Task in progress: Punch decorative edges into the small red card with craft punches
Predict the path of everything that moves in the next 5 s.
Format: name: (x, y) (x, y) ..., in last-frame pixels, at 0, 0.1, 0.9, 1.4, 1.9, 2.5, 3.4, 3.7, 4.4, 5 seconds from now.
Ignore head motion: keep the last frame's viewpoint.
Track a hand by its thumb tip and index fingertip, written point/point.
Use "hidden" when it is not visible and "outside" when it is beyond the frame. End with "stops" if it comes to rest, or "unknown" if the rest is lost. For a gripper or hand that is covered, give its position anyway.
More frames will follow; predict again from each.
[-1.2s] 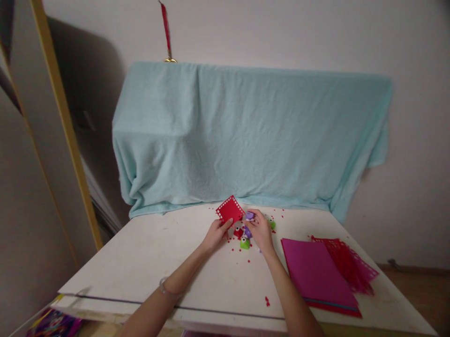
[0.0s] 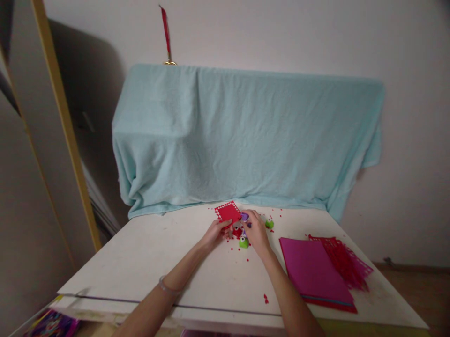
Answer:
small red card with punched edges: (228, 213) (228, 214) (228, 213) (228, 213) (218, 208) (219, 208) (220, 207) (219, 207) (223, 208) (226, 210)
purple craft punch: (244, 217) (244, 217) (243, 217) (249, 215) (260, 211) (258, 212) (256, 213) (256, 213) (241, 215) (240, 216)
left hand: (232, 221)/(232, 228) (233, 222)/(233, 229) (233, 222)/(234, 229) (234, 223)/(233, 230) (228, 214)/(233, 215) (230, 217)/(231, 222) (228, 215)/(231, 209) (229, 216)/(234, 215) (229, 215)/(230, 223) (230, 217)/(227, 228)
right hand: (246, 222)/(241, 212) (246, 223)/(241, 212) (246, 222)/(241, 212) (248, 219)/(247, 210) (264, 207)/(260, 212) (262, 206)/(259, 213) (260, 207)/(256, 214) (260, 208)/(258, 220) (240, 218)/(242, 216) (237, 221)/(240, 217)

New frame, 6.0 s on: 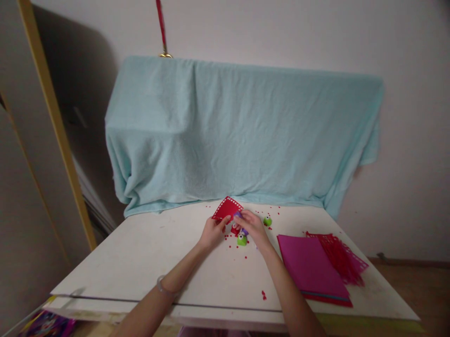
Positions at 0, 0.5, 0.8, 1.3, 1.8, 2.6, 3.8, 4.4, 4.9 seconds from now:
purple craft punch: (238, 216) (239, 217) (239, 217) (240, 219) (241, 218) (239, 218) (246, 218) stops
left hand: (230, 217)/(227, 227) (232, 218)/(229, 227) (232, 219)/(231, 224) (231, 220)/(234, 219) (233, 221)/(235, 221) (228, 215)/(227, 226) (224, 212)/(223, 224) stops
right hand: (237, 217)/(238, 216) (236, 217)/(236, 217) (235, 220)/(235, 215) (235, 221)/(234, 215) (236, 220)/(235, 216) (234, 220)/(234, 219) (249, 209)/(246, 224) stops

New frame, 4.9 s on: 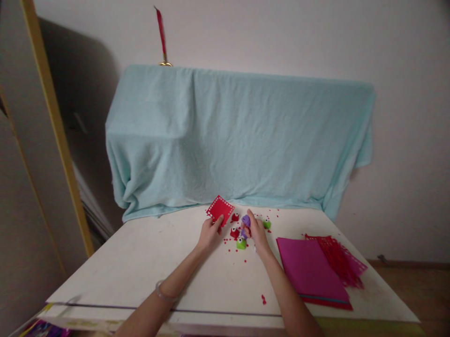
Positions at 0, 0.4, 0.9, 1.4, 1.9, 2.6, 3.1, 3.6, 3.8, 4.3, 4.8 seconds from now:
left hand: (223, 216)/(222, 227) (223, 217)/(223, 227) (223, 216)/(222, 228) (223, 215)/(223, 231) (226, 217)/(226, 229) (228, 219)/(225, 232) stops
right hand: (249, 212)/(244, 228) (249, 212)/(244, 229) (249, 212)/(243, 227) (247, 213)/(246, 227) (245, 213)/(245, 222) (242, 215)/(240, 219) stops

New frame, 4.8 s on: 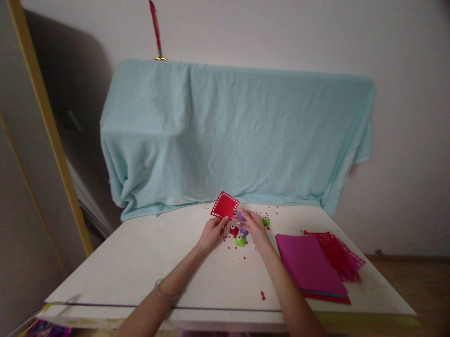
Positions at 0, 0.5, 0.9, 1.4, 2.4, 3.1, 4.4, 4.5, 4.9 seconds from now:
small red card with punched edges: (225, 207) (225, 206) (224, 206) (222, 205) (227, 210) (229, 214) stops
right hand: (243, 211)/(239, 214) (242, 211)/(239, 214) (242, 211)/(239, 213) (237, 218)/(239, 213) (236, 217)/(235, 215) (234, 220)/(235, 217) stops

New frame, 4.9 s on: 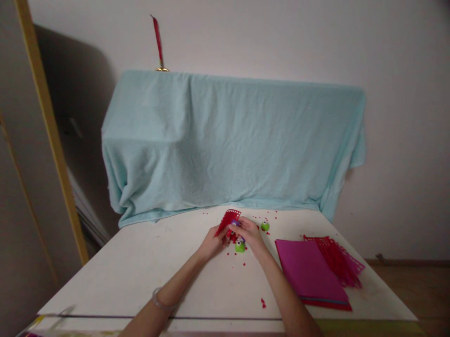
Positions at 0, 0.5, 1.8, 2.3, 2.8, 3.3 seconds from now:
small red card with punched edges: (228, 222) (228, 221) (230, 225) (221, 216) (216, 214) (216, 215)
purple craft punch: (236, 224) (236, 224) (239, 225) (238, 223) (244, 221) (245, 222)
left hand: (230, 226)/(232, 237) (230, 226)/(231, 238) (232, 229)/(232, 240) (225, 222)/(227, 235) (222, 218)/(225, 230) (222, 218)/(224, 231)
right hand: (232, 226)/(234, 224) (231, 226)/(234, 225) (232, 226)/(233, 222) (234, 223)/(234, 222) (248, 213)/(242, 223) (248, 213)/(242, 223)

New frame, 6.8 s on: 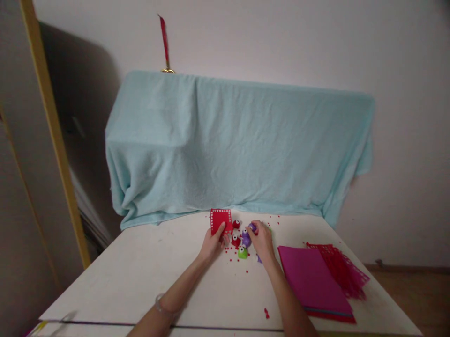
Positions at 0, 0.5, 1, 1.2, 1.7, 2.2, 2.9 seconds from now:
small red card with punched edges: hidden (220, 221) (209, 216) (211, 215) (214, 216) (216, 216) (220, 217)
purple craft punch: (252, 227) (259, 220) (280, 216) (275, 215) (269, 216) (267, 218) (265, 219)
right hand: (249, 227)/(251, 224) (256, 221)/(257, 219) (274, 215)/(278, 213) (272, 215)/(277, 212) (265, 217)/(271, 214) (263, 218)/(269, 215) (260, 219)/(266, 216)

